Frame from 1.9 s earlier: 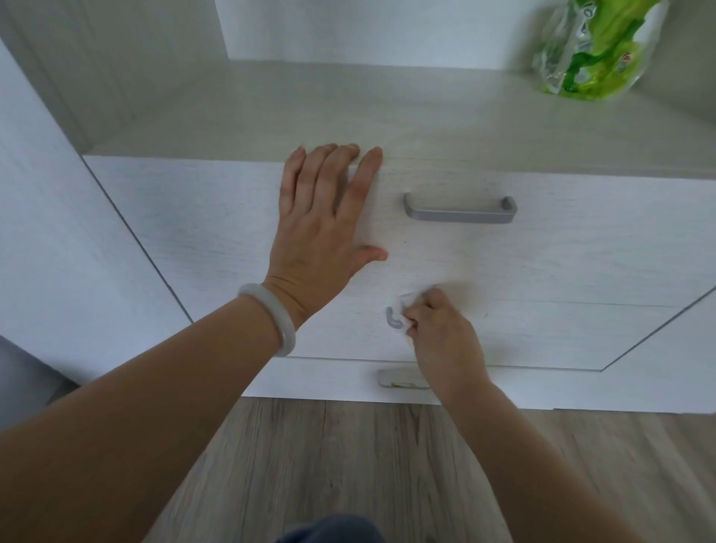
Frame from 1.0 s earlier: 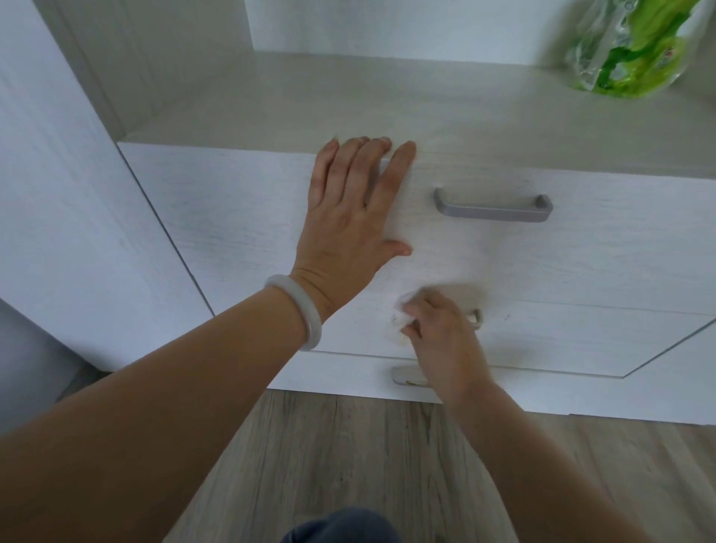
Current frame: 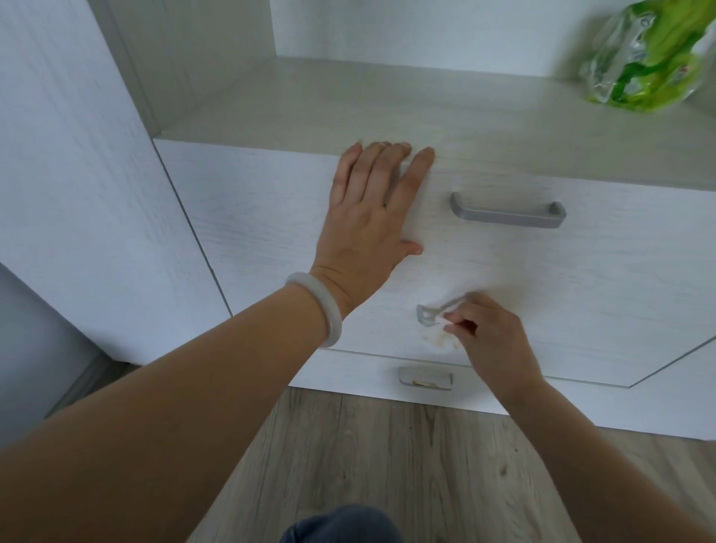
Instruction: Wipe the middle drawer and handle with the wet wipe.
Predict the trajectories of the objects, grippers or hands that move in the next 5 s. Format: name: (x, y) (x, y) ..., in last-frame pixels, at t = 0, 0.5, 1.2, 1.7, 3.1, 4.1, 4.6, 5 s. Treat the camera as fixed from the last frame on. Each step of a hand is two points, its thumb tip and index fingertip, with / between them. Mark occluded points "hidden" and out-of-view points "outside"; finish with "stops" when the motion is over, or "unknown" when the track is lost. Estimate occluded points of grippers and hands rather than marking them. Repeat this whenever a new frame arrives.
white wet wipe: (441, 329) (454, 329) (444, 321) (499, 325) (466, 333) (466, 322) (463, 316) (439, 315)
right hand: (445, 332)/(449, 328) (461, 334)/(464, 330) (449, 332)/(449, 329) (520, 320)/(518, 322) (476, 328)/(466, 314) (466, 331)/(471, 321) (455, 325)/(463, 315) (449, 328)/(453, 322)

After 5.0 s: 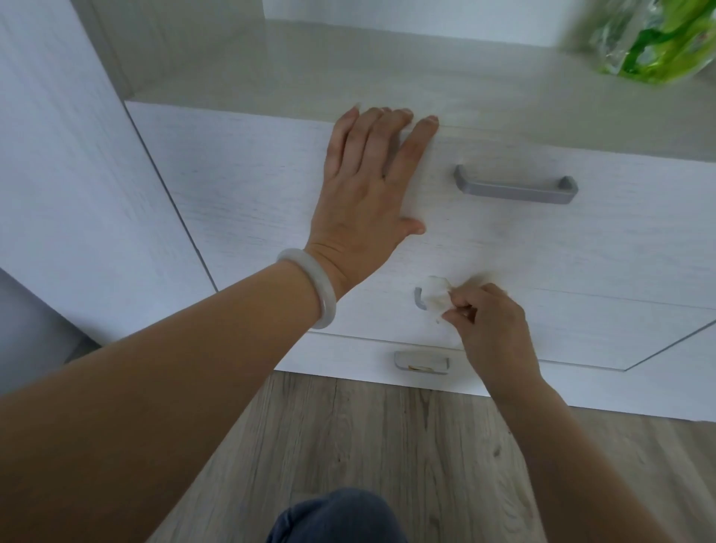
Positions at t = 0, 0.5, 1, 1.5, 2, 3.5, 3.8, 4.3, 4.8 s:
white wet wipe: (437, 298) (439, 299) (439, 299) (436, 302) (494, 290) (411, 335) (439, 320) (416, 333) (422, 339)
right hand: (448, 311)/(452, 306) (444, 308)/(456, 311) (442, 306)/(448, 308) (441, 310)/(445, 311) (521, 301)/(519, 302) (417, 301)/(418, 295) (447, 307)/(449, 307) (421, 313)/(431, 310) (428, 316)/(438, 314)

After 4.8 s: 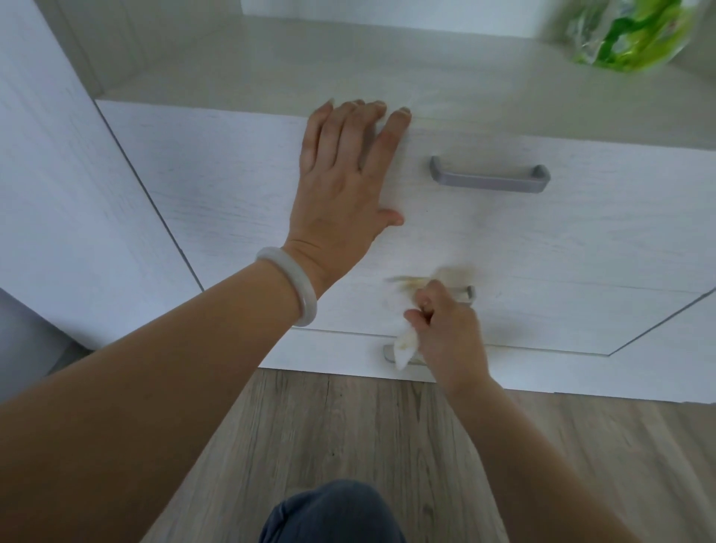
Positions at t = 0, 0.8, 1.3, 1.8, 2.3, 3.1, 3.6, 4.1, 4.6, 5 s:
white wet wipe: (408, 330) (430, 368) (420, 372) (378, 373) (408, 370) (390, 365) (396, 370) (400, 371) (417, 371) (433, 356)
left hand: (404, 223)/(392, 112) (377, 362)/(392, 296) (359, 325)/(296, 326) (377, 303)/(319, 320) (374, 304)/(317, 320) (374, 305)/(317, 319) (375, 306)/(308, 326) (375, 306)/(308, 325) (375, 305)/(314, 322) (375, 305)/(308, 325)
right hand: (414, 308)/(424, 305) (439, 382)/(442, 354) (441, 353)/(428, 358) (389, 360)/(384, 357) (410, 374)/(416, 360) (392, 363)/(393, 364) (404, 361)/(401, 360) (411, 361)/(408, 358) (431, 363)/(426, 354) (432, 357)/(440, 359)

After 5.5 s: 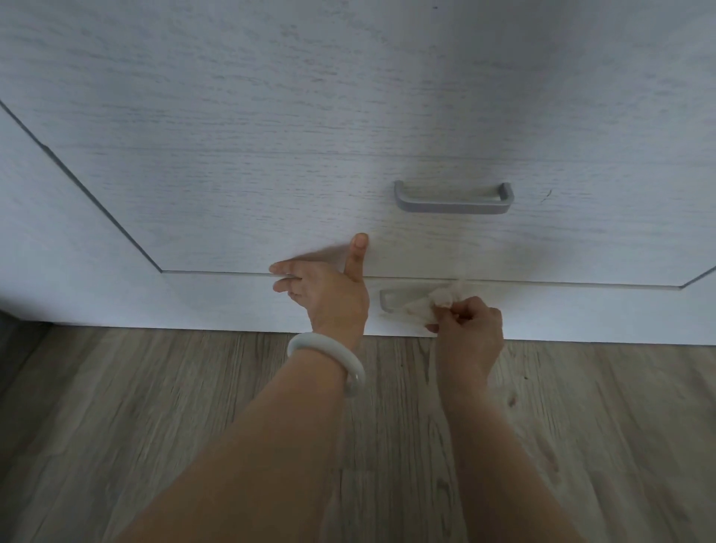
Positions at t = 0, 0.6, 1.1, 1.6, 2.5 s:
white wet wipe: (431, 305) (391, 309) (393, 319) (406, 322) (379, 294)
right hand: (445, 303)/(448, 314) (409, 308)/(406, 312) (422, 296)/(420, 301) (438, 292)/(439, 296) (378, 302)/(390, 300)

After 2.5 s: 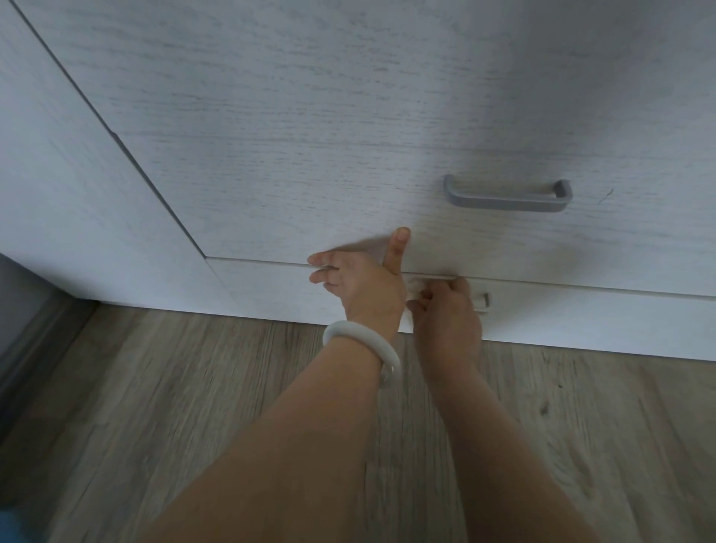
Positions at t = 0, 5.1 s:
white wet wipe: (415, 290) (454, 296)
left hand: (404, 230)/(313, 259) (401, 225)/(330, 257)
right hand: (413, 298)/(426, 296) (427, 323)/(428, 290)

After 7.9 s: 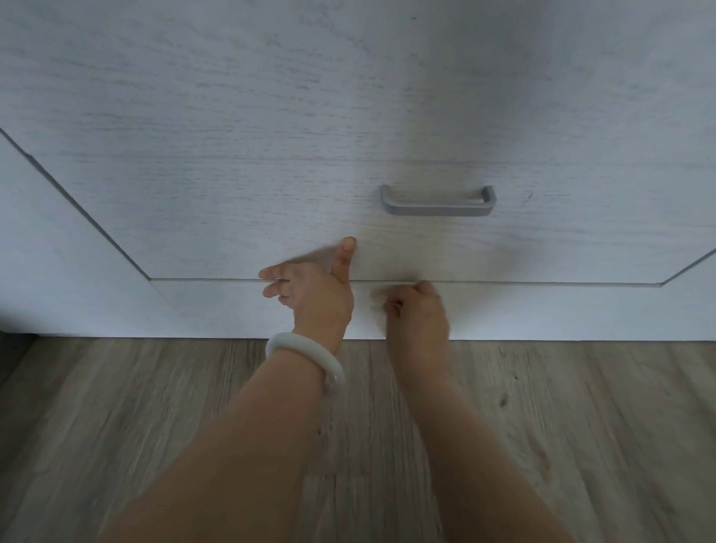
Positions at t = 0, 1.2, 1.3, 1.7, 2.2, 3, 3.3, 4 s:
white wet wipe: (380, 300) (370, 312) (373, 313) (388, 305) (440, 298) (378, 302) (385, 305) (456, 286)
left hand: (347, 234)/(286, 270) (349, 233)/(284, 269) (348, 234)/(281, 269) (348, 235)/(287, 271) (350, 233)/(291, 271) (350, 234)/(286, 267) (350, 241)/(276, 266) (358, 210)/(362, 264)
right hand: (399, 303)/(395, 303) (378, 306)/(376, 298) (386, 311)/(383, 305) (400, 314)/(398, 312) (457, 295)/(455, 292) (373, 309)/(385, 320) (383, 311)/(394, 321) (470, 287)/(477, 265)

